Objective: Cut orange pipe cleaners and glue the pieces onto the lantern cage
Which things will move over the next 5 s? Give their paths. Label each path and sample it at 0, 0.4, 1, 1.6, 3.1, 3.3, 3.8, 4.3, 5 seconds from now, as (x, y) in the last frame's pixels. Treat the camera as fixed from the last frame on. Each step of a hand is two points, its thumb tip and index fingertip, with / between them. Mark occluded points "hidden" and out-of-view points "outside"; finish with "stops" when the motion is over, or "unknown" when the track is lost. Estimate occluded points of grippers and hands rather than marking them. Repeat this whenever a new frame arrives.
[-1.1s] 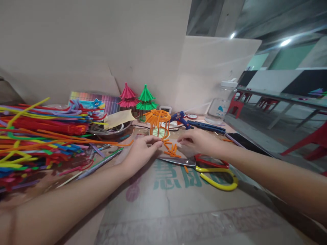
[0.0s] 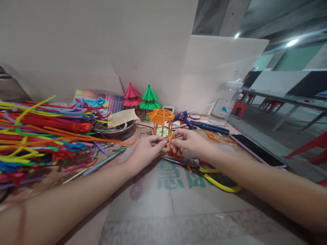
short orange pipe cleaner length: (170, 140) (171, 142) (171, 146) (172, 146) (174, 149) (175, 149) (175, 148) (172, 144) (172, 144)
left hand: (169, 142)/(168, 147) (171, 144)/(171, 150) (171, 148)/(172, 155) (172, 150)/(170, 157) (173, 151)/(172, 157) (173, 151)/(171, 157) (173, 151)/(170, 158) (172, 150)/(170, 157) (173, 151)/(172, 157)
right hand: (171, 143)/(173, 142) (169, 145)/(173, 144) (169, 143)/(173, 145) (170, 140)/(174, 144) (168, 156)/(163, 147) (167, 155)/(165, 147) (168, 155)/(164, 146) (172, 140)/(173, 140) (171, 146)/(175, 148)

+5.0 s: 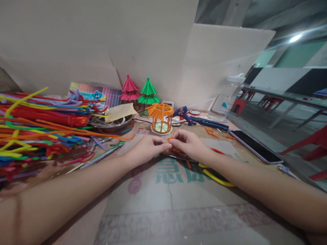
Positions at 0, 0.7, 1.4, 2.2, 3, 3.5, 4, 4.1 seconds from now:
short orange pipe cleaner length: (170, 140) (170, 144) (170, 141) (170, 139) (174, 145) (174, 145) (169, 139) (169, 139)
right hand: (169, 141)/(173, 143) (169, 140)/(171, 143) (169, 142)/(173, 143) (171, 136)/(170, 139) (167, 151)/(164, 142) (168, 150)/(164, 141) (209, 161)/(195, 151) (213, 164)/(197, 154)

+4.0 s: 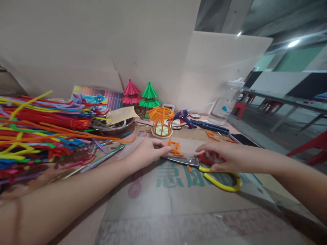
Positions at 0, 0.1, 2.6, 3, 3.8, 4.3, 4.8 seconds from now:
scissors with red and yellow handles: (203, 166) (204, 166) (210, 157) (211, 157) (211, 157) (208, 158) (209, 149)
right hand: (209, 165)/(196, 155) (214, 169)/(198, 158) (208, 168)/(207, 162) (209, 170)/(208, 164) (209, 169)/(208, 164) (204, 171)/(208, 167) (209, 154)/(208, 146)

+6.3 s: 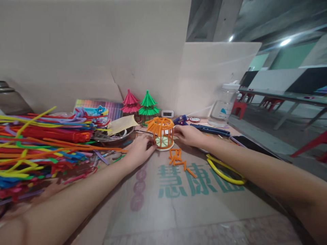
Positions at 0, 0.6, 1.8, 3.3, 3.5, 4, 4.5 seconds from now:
blue hot glue gun: (181, 120) (181, 120) (180, 121) (200, 148) stops
left hand: (157, 145)/(155, 145) (151, 142)/(151, 143) (158, 146)/(150, 144) (149, 143)/(153, 131) stops
right hand: (176, 134)/(174, 135) (225, 111)/(222, 112) (181, 128)/(182, 126) (190, 156)/(195, 150) stops

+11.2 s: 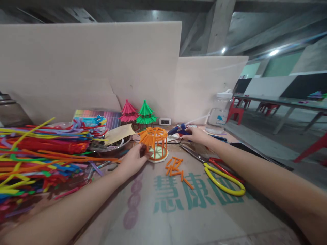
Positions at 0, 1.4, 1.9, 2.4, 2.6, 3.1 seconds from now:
small orange pipe cleaner piece: hidden (177, 147) (175, 149) (173, 153) (172, 154) (175, 152)
left hand: (152, 152)/(149, 151) (152, 154)/(154, 147) (151, 155)/(153, 146) stops
right hand: (182, 137)/(185, 135) (176, 148)/(179, 151) (175, 151)/(176, 155) (174, 150)/(177, 158) stops

